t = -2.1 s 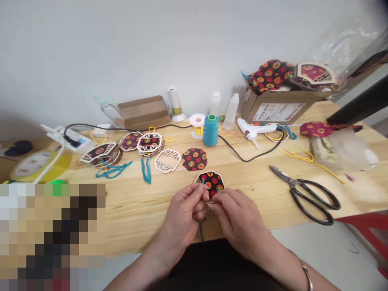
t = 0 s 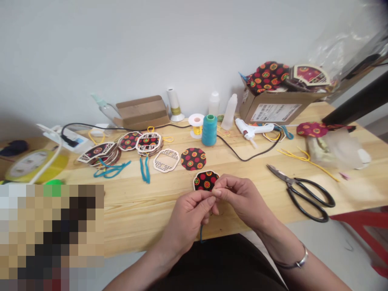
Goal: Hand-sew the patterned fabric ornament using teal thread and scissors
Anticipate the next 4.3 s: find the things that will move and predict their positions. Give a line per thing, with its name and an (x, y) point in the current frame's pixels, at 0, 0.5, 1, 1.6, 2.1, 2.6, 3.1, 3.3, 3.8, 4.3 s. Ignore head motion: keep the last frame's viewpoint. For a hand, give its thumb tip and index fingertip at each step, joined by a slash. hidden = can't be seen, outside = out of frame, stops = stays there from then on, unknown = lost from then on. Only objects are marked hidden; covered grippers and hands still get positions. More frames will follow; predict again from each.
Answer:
teal cord: (201, 229) (202, 226) (207, 213) (198, 185) (206, 189) (209, 213) (212, 240) (198, 212) (187, 192) (187, 192)
left hand: (216, 196)/(220, 203) (215, 200)/(221, 199) (199, 186)/(201, 186) (188, 180)/(188, 180) (186, 213)/(187, 233) unknown
right hand: (212, 190)/(217, 197) (213, 192)/(214, 198) (204, 190)/(188, 182) (210, 186)/(200, 191) (234, 131)/(228, 136) (256, 134)/(248, 128) (254, 133)/(252, 132) (225, 154)/(216, 149) (188, 196)/(180, 201) (206, 190)/(208, 198)

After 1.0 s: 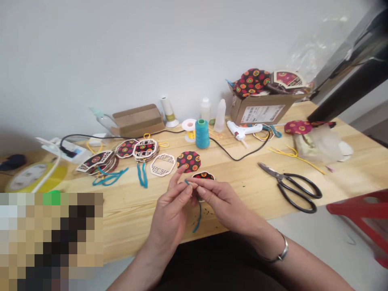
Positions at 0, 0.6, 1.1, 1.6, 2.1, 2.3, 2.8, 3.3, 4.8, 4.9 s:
teal cord: (200, 210) (191, 186) (195, 187) (198, 208) (202, 232) (191, 209) (181, 192) (181, 193) (190, 232) (188, 235)
left hand: (192, 187)/(194, 186) (181, 181)/(181, 181) (178, 209)/(179, 227) unknown
right hand: (196, 189)/(182, 183) (203, 186)/(194, 191) (224, 133)/(218, 138) (246, 135)/(238, 130) (244, 134)/(242, 134) (215, 155)/(207, 151) (181, 196)/(175, 201) (199, 190)/(202, 197) (210, 199)/(207, 207) (209, 198)/(207, 205)

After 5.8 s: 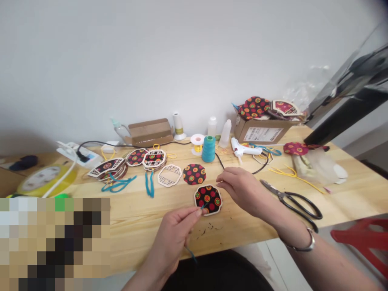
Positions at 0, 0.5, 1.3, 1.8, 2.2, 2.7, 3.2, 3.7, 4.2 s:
teal cord: (189, 247) (194, 211) (192, 214) (178, 250) (184, 244) (190, 240) (189, 239) (190, 241) (187, 240)
black-handled scissors: (290, 200) (290, 200) (290, 200) (290, 200) (290, 200) (290, 200) (287, 199) (289, 200) (237, 237)
left hand: (204, 209)/(207, 214) (194, 212)/(200, 218) (195, 215)/(201, 218) (192, 208)/(199, 211) (197, 204)/(201, 207) (200, 204)/(203, 207) (200, 202)/(201, 205) (200, 202)/(201, 204) (194, 201)/(197, 202)
right hand: (220, 181)/(218, 185) (215, 129)/(215, 135) (233, 11)/(234, 10) (248, 86)/(221, 82) (232, 173)/(222, 172) (209, 199)/(204, 203) (290, 202)/(288, 194) (290, 211)/(289, 205) (232, 250)/(233, 254)

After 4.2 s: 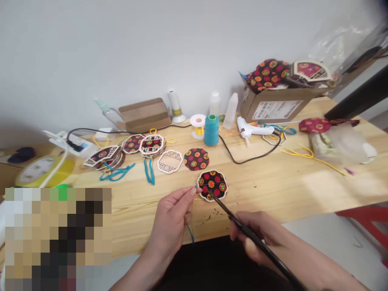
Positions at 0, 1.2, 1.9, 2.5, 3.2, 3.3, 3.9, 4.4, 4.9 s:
teal cord: (189, 229) (193, 229) (191, 228) (198, 227) (201, 216) (202, 218) (201, 234) (196, 231) (194, 232)
black-handled scissors: (246, 230) (231, 224) (281, 194) (292, 185) stops
left hand: (196, 188)/(200, 189) (200, 194)/(202, 205) (189, 186)/(197, 188) (176, 185)/(204, 181) (196, 192)/(208, 185) (203, 196)/(210, 188) (211, 204)/(213, 216) (200, 192)/(203, 196) (199, 193)/(202, 196)
right hand: (240, 241)/(240, 242) (216, 228)/(233, 235) (276, 202)/(285, 204) (225, 208)/(221, 203) (208, 198)/(209, 204) (211, 196)/(210, 201) (221, 188)/(222, 195) (223, 177)/(221, 180) (217, 177)/(217, 179)

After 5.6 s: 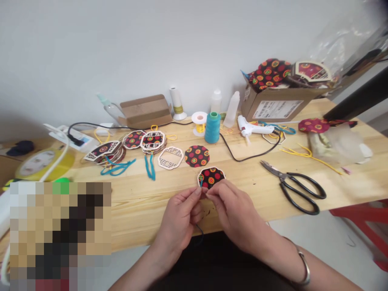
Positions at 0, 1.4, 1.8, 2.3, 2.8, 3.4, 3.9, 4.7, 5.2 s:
teal cord: (198, 226) (199, 226) (198, 225) (202, 229) (216, 196) (240, 174) (230, 171) (212, 195) (205, 208)
left hand: (204, 188)/(208, 194) (202, 187)/(208, 193) (202, 188)/(205, 196) (211, 197)/(212, 214) (211, 199)/(214, 212) (198, 189)/(204, 192) (183, 191)/(183, 177) (215, 199)/(219, 207) (209, 193)/(213, 197)
right hand: (214, 195)/(210, 200) (211, 206)/(203, 205) (216, 192)/(211, 188) (208, 196)/(209, 198) (224, 179)/(226, 186) (295, 154)/(300, 166) (244, 162)/(248, 171) (211, 232)/(209, 241) (206, 254)/(203, 264)

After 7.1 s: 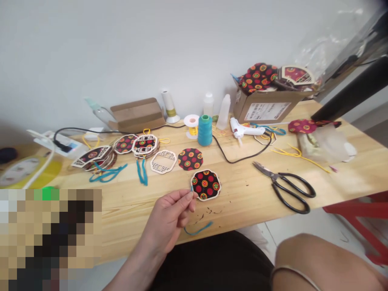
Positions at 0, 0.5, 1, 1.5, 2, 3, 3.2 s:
left hand: (198, 193)/(198, 199) (199, 195)/(200, 199) (199, 195)/(199, 202) (203, 203)/(203, 213) (205, 202)/(205, 215) (201, 199)/(203, 202) (197, 196)/(199, 198)

